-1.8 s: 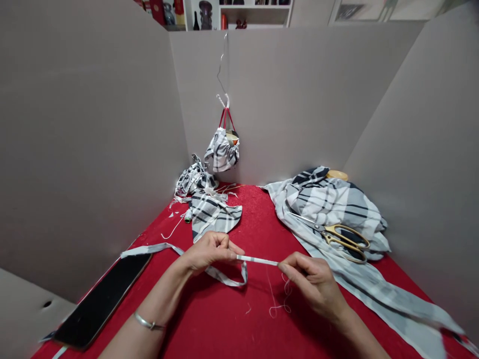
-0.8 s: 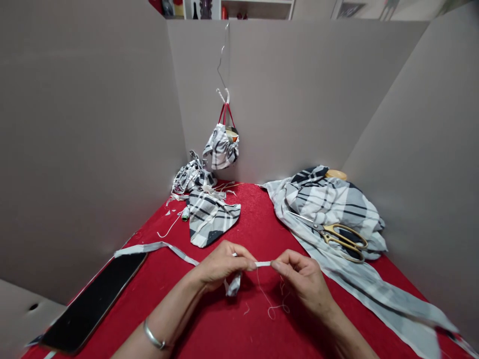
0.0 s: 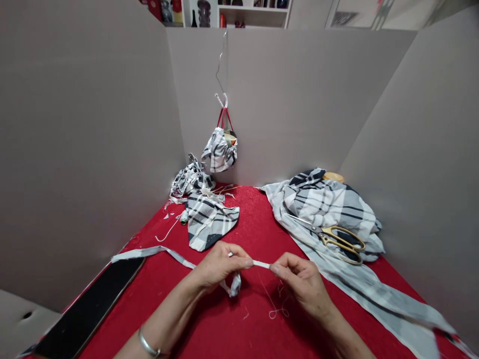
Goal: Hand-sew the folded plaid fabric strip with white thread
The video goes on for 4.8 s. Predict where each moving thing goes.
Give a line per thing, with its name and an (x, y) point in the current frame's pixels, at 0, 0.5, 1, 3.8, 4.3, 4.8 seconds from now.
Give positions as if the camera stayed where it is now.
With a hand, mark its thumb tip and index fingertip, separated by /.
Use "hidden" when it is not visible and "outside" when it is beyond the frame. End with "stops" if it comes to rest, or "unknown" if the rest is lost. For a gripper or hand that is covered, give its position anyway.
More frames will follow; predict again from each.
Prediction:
folded plaid fabric strip: (234, 287) (231, 287) (235, 287) (225, 283) (230, 283) (233, 283)
needle with white thread: (278, 307) (277, 308) (277, 309) (253, 304) (270, 297) (273, 301)
left hand: (256, 261)/(251, 268) (250, 260)/(245, 266) (249, 256)/(245, 262) (241, 250)/(239, 256) (246, 256)/(243, 262) (248, 257)/(247, 261)
right hand: (272, 265)/(278, 278) (277, 260)/(275, 273) (273, 269)/(276, 276) (306, 274)/(303, 254) (266, 252)/(274, 267) (269, 251)/(269, 263)

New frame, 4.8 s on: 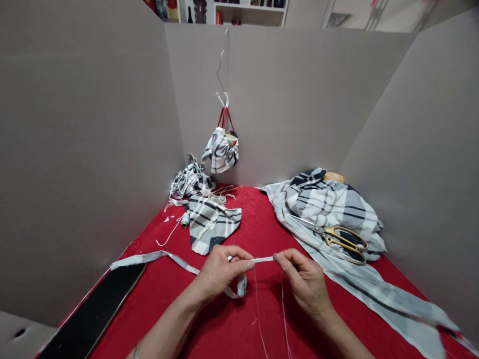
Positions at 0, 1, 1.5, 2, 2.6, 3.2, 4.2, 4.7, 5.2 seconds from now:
folded plaid fabric strip: (241, 289) (234, 289) (237, 290) (237, 290) (234, 292) (233, 292) (242, 293) (263, 266) (264, 262)
needle with white thread: (284, 307) (282, 306) (262, 309) (290, 300) (259, 309) (259, 308) (259, 307) (267, 312) (269, 312)
left hand: (257, 261)/(254, 265) (251, 256)/(250, 261) (253, 256)/(252, 262) (253, 255)/(251, 260) (254, 258)/(255, 261) (253, 258)/(253, 262) (253, 258)/(258, 260) (258, 266)/(263, 271) (259, 268)/(264, 271)
right hand: (277, 255)/(277, 266) (278, 257)/(276, 254) (258, 273)/(258, 288) (283, 259)/(278, 249) (261, 274)/(253, 275) (263, 275)/(252, 269) (265, 274)/(254, 260) (266, 270)/(260, 275) (270, 269)/(268, 247)

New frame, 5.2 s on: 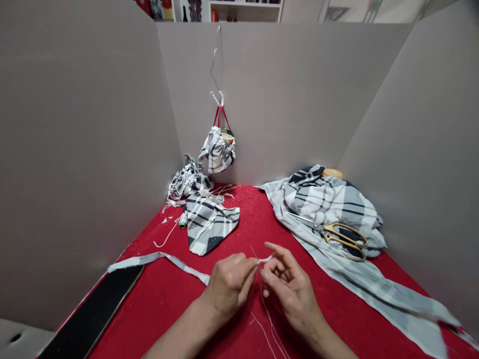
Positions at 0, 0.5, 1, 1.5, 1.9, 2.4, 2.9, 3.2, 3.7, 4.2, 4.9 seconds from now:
folded plaid fabric strip: (260, 261) (241, 297) (239, 295) (241, 301) (244, 313) (230, 302) (225, 301) (228, 304) (231, 305) (233, 309) (225, 328)
needle with white thread: (266, 311) (261, 306) (281, 303) (256, 315) (256, 329) (280, 259) (293, 278) (258, 297) (281, 291) (281, 303) (276, 317)
left hand: (255, 268)/(261, 270) (252, 258)/(258, 265) (249, 256)/(254, 264) (258, 267)/(263, 275) (269, 283)/(271, 294) (254, 273)/(251, 279) (249, 270)/(249, 277) (254, 271)/(253, 278) (256, 275)/(254, 280) (256, 275)/(255, 281) (254, 290)/(254, 291)
right hand: (266, 268)/(265, 246) (280, 257)/(277, 260) (267, 261)/(266, 272) (286, 249)/(282, 258) (263, 264)/(268, 275) (331, 230)/(341, 239) (352, 236)/(353, 235) (252, 288)/(250, 279) (292, 246)/(297, 250) (292, 248)/(281, 245) (260, 281)/(267, 293)

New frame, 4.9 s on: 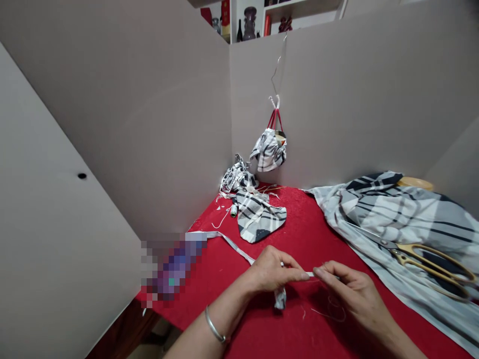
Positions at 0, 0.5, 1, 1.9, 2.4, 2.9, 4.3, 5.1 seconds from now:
folded plaid fabric strip: (280, 300) (278, 301) (271, 300) (277, 298) (277, 297) (285, 294) (286, 287) (240, 242)
needle with white thread: (334, 308) (328, 311) (325, 311) (317, 311) (314, 309) (319, 309) (319, 293) (319, 293)
black smartphone: (175, 268) (175, 268) (175, 268) (175, 268) (175, 268) (175, 268) (175, 268) (186, 261)
left hand: (311, 276)/(308, 279) (303, 274)/(303, 277) (299, 275)/(299, 279) (300, 276)/(292, 274) (296, 273)/(290, 274) (299, 270)/(294, 274) (184, 279)/(165, 253) (193, 269)/(175, 256)
right hand: (316, 271)/(323, 286) (313, 268)/(319, 285) (308, 267)/(315, 285) (306, 266)/(313, 280) (302, 261)/(309, 277) (309, 262)/(316, 278) (324, 271)/(333, 260) (330, 270)/(329, 255)

